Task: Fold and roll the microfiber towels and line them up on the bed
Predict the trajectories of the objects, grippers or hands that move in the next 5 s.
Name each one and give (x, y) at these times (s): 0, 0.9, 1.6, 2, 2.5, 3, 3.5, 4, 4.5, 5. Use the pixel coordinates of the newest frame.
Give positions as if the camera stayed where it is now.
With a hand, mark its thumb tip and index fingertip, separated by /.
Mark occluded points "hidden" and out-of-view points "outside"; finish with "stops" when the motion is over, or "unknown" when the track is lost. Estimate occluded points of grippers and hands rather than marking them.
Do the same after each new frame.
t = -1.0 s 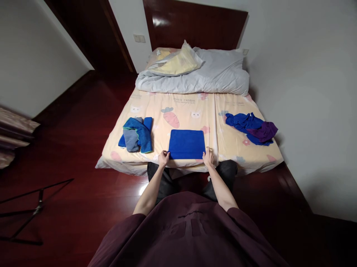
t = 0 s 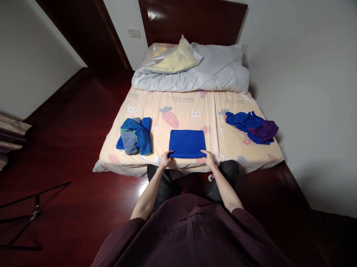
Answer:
right hand: (205, 158)/(200, 150) (204, 151)/(205, 152) (204, 151)/(205, 155) (204, 152)/(205, 153) (205, 153)/(206, 153) (204, 155)/(201, 151) (204, 156)/(199, 150) (205, 158)/(201, 154) (204, 155)/(204, 155) (205, 154)/(208, 157)

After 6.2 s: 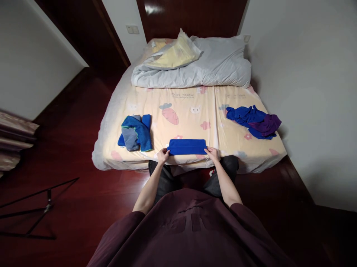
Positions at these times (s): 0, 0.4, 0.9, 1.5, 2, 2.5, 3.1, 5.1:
left hand: (169, 150)/(169, 150) (169, 150)/(168, 150) (170, 151)/(168, 148) (171, 154)/(175, 149) (173, 151)/(177, 146) (169, 159)/(174, 153) (171, 153)/(170, 154) (180, 160)/(178, 159)
right hand: (204, 149)/(206, 149) (204, 149)/(206, 149) (204, 149)/(206, 148) (205, 151)/(201, 149) (204, 152)/(199, 146) (206, 157)/(200, 151) (204, 151)/(205, 152) (194, 149)/(192, 146)

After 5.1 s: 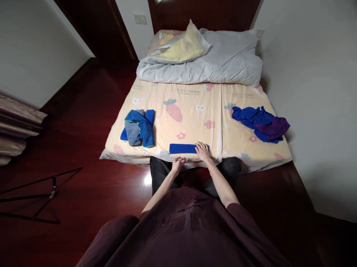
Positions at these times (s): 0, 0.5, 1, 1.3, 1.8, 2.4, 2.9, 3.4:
blue microfiber towel: (187, 149) (189, 148) (188, 144) (189, 137) (170, 124) (159, 128) (159, 127) (158, 125)
right hand: (197, 148)/(195, 145) (197, 148)/(195, 144) (197, 151)/(197, 145) (194, 149)/(196, 140) (160, 134)/(163, 129) (149, 135)/(151, 128) (151, 135)/(153, 128) unknown

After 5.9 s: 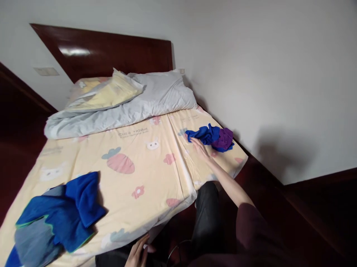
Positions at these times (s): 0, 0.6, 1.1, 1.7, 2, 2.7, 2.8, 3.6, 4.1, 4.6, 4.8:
blue microfiber towel: (197, 135) (166, 193) (171, 204) (125, 264) (127, 253) (146, 200) (146, 200) (161, 172) (156, 172) (165, 185) (164, 186)
left hand: (148, 247)/(153, 234) (156, 243)/(157, 237) outside outside outside outside outside (16, 201)/(27, 194) (72, 236)/(79, 226) (105, 244)/(111, 235) (108, 248)/(113, 233)
right hand: (194, 147)/(188, 141) (168, 251)/(154, 251) (188, 208)/(176, 206) (203, 206)/(205, 207) (210, 203)/(217, 196) (228, 166)/(226, 164) (231, 167)/(228, 165) (225, 139)/(225, 139) (218, 169)/(217, 169) (210, 172)/(207, 169) (196, 152)/(198, 143)

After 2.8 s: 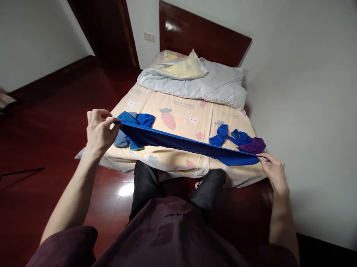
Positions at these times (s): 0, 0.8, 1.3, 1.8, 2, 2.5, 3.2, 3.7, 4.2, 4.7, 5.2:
blue microfiber towel: (187, 145) (198, 138) (192, 137) (189, 152) (189, 152) (189, 151) (189, 151) (188, 153) (189, 150) stops
blue microfiber towel: (220, 136) (220, 136) (220, 136) (220, 136) (220, 136) (225, 131) (241, 136) stops
left hand: (123, 121)/(121, 122) (145, 104)/(146, 104) (146, 138)/(148, 137) (147, 158)/(150, 157) (147, 161)/(152, 156) (148, 161)/(151, 158) (157, 144)/(157, 143) (164, 129)/(165, 129) (165, 124)/(164, 125) (174, 133)/(173, 128) (171, 130)/(168, 125)
right hand: (259, 157)/(256, 156) (264, 138)/(263, 139) (240, 161)/(238, 162) (228, 164)/(227, 161) (225, 143)/(230, 138) (226, 134)/(227, 130) (230, 139)/(228, 136) (220, 144)/(222, 145) unknown

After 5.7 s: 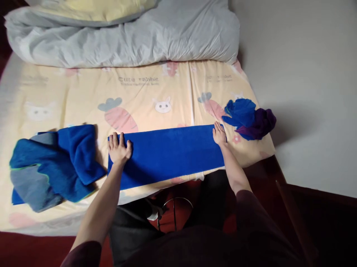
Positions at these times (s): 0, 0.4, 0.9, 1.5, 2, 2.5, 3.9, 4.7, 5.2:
left hand: (130, 141)/(122, 133) (129, 142)/(122, 134) (132, 165)/(127, 154) (131, 149)/(124, 141) (125, 155)/(118, 146) (126, 208)/(119, 195) (138, 222)/(142, 215) (174, 157)/(178, 151) (176, 138)/(179, 132)
right hand: (214, 128)/(214, 122) (204, 148)/(206, 138) (218, 150)/(221, 141) (205, 143)/(207, 134) (218, 139)/(220, 131) (225, 171)/(226, 161) (180, 183)/(179, 182) (184, 177)/(181, 176) (183, 176)/(180, 173)

